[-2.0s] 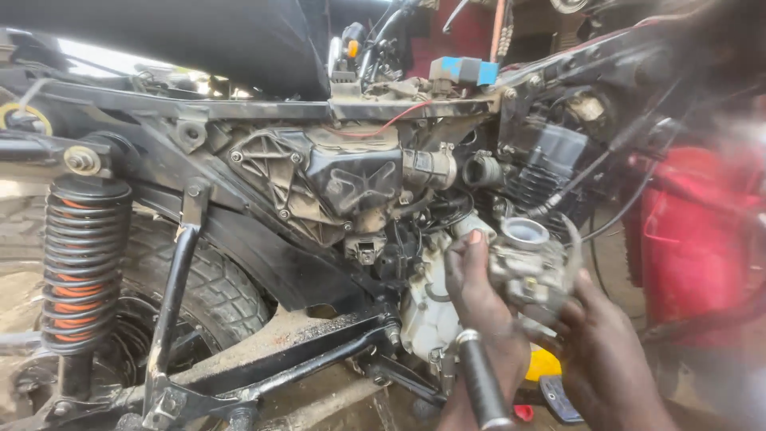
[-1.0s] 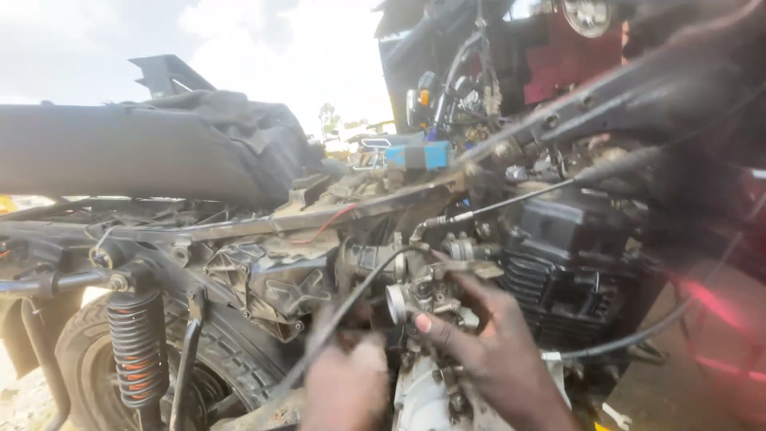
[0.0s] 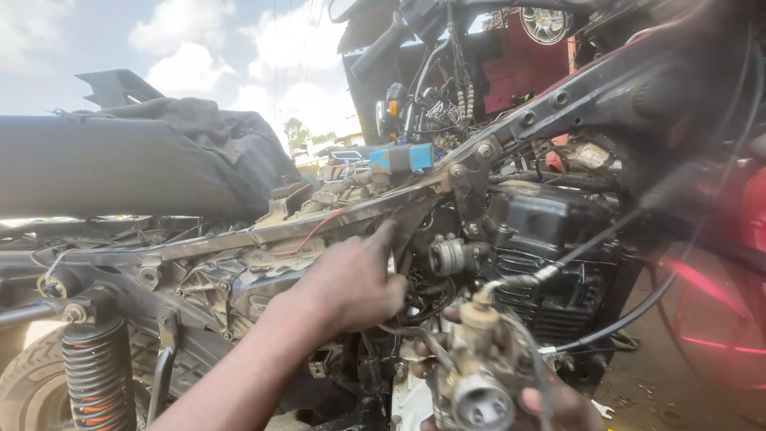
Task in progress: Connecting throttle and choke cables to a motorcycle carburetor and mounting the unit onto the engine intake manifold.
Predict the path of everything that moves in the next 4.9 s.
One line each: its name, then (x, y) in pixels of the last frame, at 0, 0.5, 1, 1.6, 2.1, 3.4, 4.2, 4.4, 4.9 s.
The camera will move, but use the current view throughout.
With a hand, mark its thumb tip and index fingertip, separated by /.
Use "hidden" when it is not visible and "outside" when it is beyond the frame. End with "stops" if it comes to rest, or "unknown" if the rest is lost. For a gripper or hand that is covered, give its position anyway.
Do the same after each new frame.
silver metal carburetor: (481, 371) (488, 356) (452, 341) (444, 290) (442, 285) (426, 290) (424, 281) (422, 281) (432, 279)
left hand: (391, 284)/(398, 241) (390, 275)/(394, 254) (392, 272)/(397, 250) (381, 275)/(396, 247) (389, 313)/(412, 260) (363, 315)/(406, 246) (365, 294)/(400, 225) (379, 301)/(397, 220) (365, 306)/(398, 243)
right hand: (525, 401)/(453, 318) (513, 360)/(480, 299) (472, 345)/(474, 300) (437, 312)/(458, 266) (432, 302)/(460, 264) (414, 296)/(422, 271) (415, 282)/(423, 269) (414, 277)/(416, 280) (421, 281)/(418, 290)

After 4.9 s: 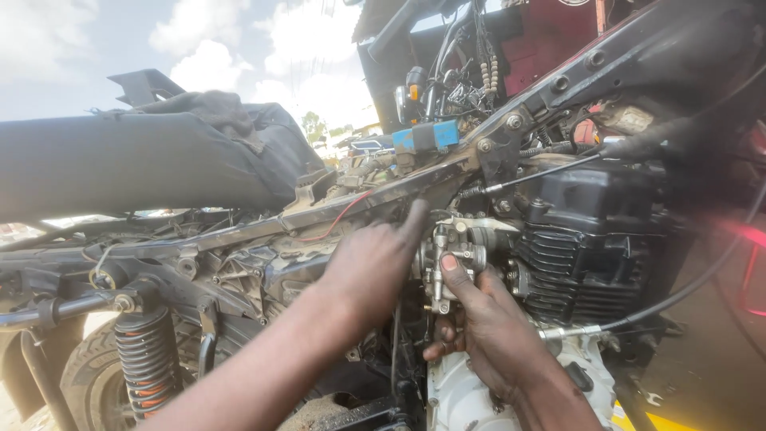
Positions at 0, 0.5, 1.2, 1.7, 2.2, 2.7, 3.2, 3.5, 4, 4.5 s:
silver metal carburetor: (455, 257) (451, 252) (449, 258) (452, 258) (453, 261) (473, 288) (475, 286) (463, 278) (454, 262) (446, 260)
left hand: (388, 287)/(418, 222) (379, 263)/(402, 227) (415, 295)/(404, 226) (408, 273)/(407, 221) (406, 269)/(409, 217) (420, 278)/(409, 230) (425, 276)/(425, 230) (423, 275)/(428, 237) (411, 285)/(411, 236) (376, 268)/(396, 248)
right hand: (443, 259)/(441, 270) (443, 254)/(440, 255) (436, 261)/(440, 270) (436, 262)/(442, 268) (436, 266)/(446, 272) (465, 292)/(473, 286) (469, 286)/(473, 279) (463, 275)/(455, 273) (448, 263)/(443, 256) (450, 256)/(444, 255)

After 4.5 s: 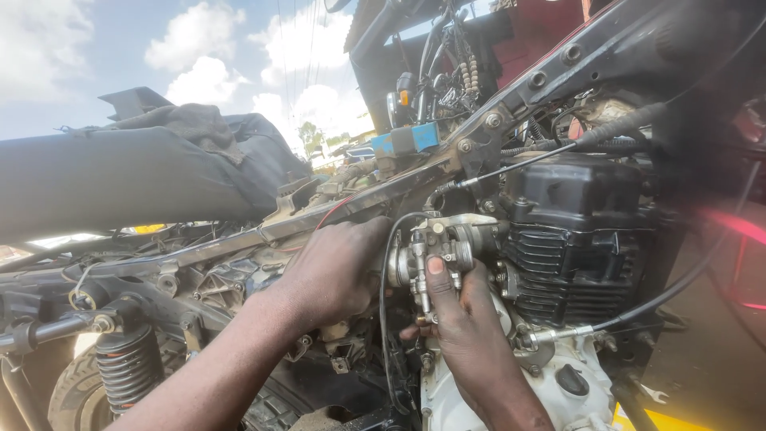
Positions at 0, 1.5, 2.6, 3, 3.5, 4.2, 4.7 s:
left hand: (362, 273)/(382, 251) (380, 279)/(383, 248) (382, 281)/(403, 244) (359, 280)/(395, 248) (378, 274)/(398, 250) (362, 273)/(375, 262) (361, 269)/(379, 252)
right hand: (434, 256)/(431, 255) (429, 258)/(429, 266) (431, 261)/(429, 269) (428, 265)/(424, 272) (423, 233)/(453, 255) (434, 235)/(429, 253) (434, 228)/(424, 253)

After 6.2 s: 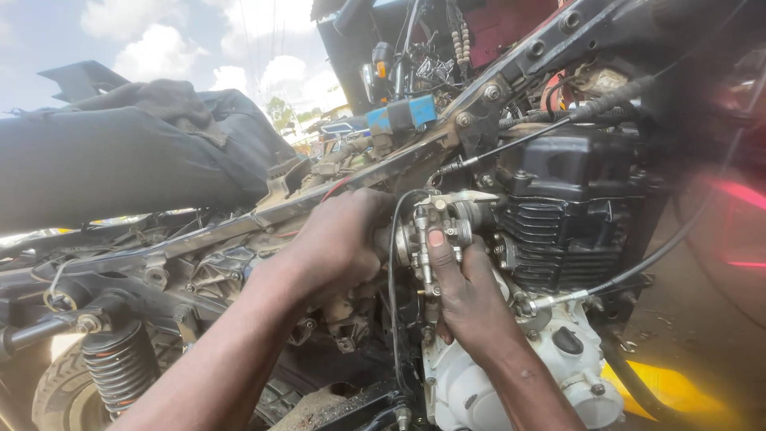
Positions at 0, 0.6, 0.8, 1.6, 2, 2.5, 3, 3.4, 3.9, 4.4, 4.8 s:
silver metal carburetor: (436, 238) (435, 237) (432, 240) (447, 229) (450, 241) (447, 255) (447, 257) (430, 257) (430, 251) (435, 248) (437, 246)
left hand: (357, 256)/(400, 240) (361, 253)/(388, 228) (405, 259)/(406, 200) (447, 212)/(438, 191) (448, 211)/(434, 193) (479, 202)/(432, 193) (479, 223)/(433, 192) (439, 232)/(428, 204) (412, 180)/(413, 210) (404, 281)/(428, 289) (404, 258)/(404, 276)
right hand: (436, 231)/(439, 241) (430, 227)/(427, 248) (426, 230)/(426, 254) (440, 232)/(440, 215) (454, 226)/(418, 238) (460, 230)/(401, 279) (465, 235)/(395, 263) (447, 238)/(394, 245) (450, 230)/(423, 240) (441, 234)/(415, 238) (443, 230)/(417, 245)

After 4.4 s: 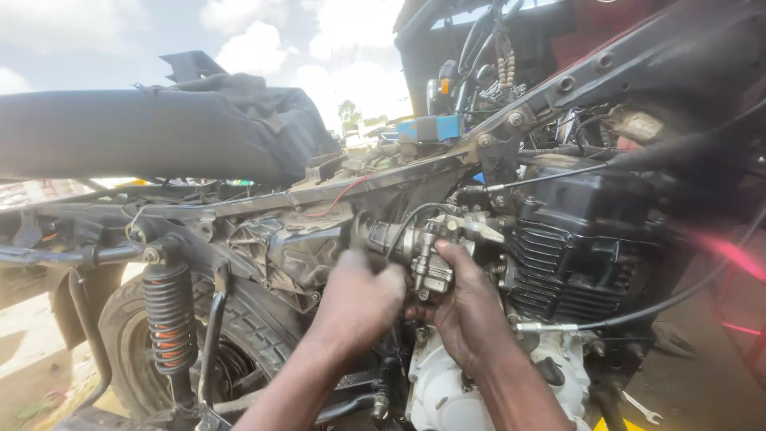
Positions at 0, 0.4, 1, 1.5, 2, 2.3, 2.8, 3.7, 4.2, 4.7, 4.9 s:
silver metal carburetor: (433, 254) (437, 252) (437, 253) (441, 258) (442, 256) (440, 261) (438, 264) (461, 284) stops
left hand: (393, 273)/(413, 285) (404, 256)/(404, 275) (387, 256)/(399, 238) (428, 200)/(412, 227) (419, 214)/(413, 237) (412, 213)/(423, 217) (424, 216)/(448, 209) (407, 258)/(426, 241) (401, 259)/(429, 236) (418, 259)/(432, 229) (408, 256)/(427, 226)
right hand: (441, 242)/(418, 241) (444, 239)/(419, 248) (445, 243)/(420, 246) (448, 246)/(425, 248) (445, 251)/(427, 249) (444, 247)/(422, 250) (443, 254)/(428, 254) (471, 269)/(440, 281) (473, 264)/(454, 270) (472, 265)/(447, 274) (471, 268)/(448, 275)

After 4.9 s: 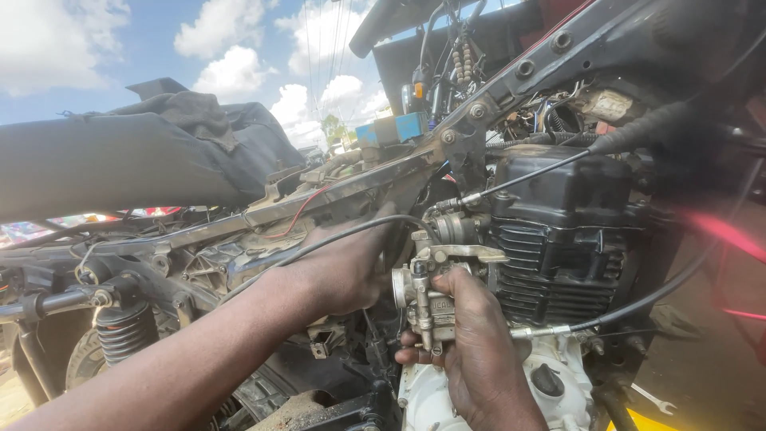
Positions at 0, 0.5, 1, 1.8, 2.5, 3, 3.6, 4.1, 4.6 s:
silver metal carburetor: (433, 296) (419, 263) (408, 254) (395, 274) (378, 282) (397, 270) (398, 264) (394, 266) (386, 283)
left hand: (376, 270)/(395, 236) (362, 287)/(402, 210) (370, 295)/(373, 243) (363, 299)/(368, 251) (345, 298)/(357, 255) (332, 279)/(359, 250) (344, 296)/(352, 242) (336, 282)/(345, 248) (343, 282)/(364, 246)
right hand: (443, 277)/(420, 286) (425, 248)/(400, 276) (409, 236)/(396, 268) (387, 224)/(381, 252) (392, 234)/(366, 261) (403, 222)/(389, 249) (411, 209)/(397, 239) (408, 215)/(385, 239) (411, 241)/(385, 242)

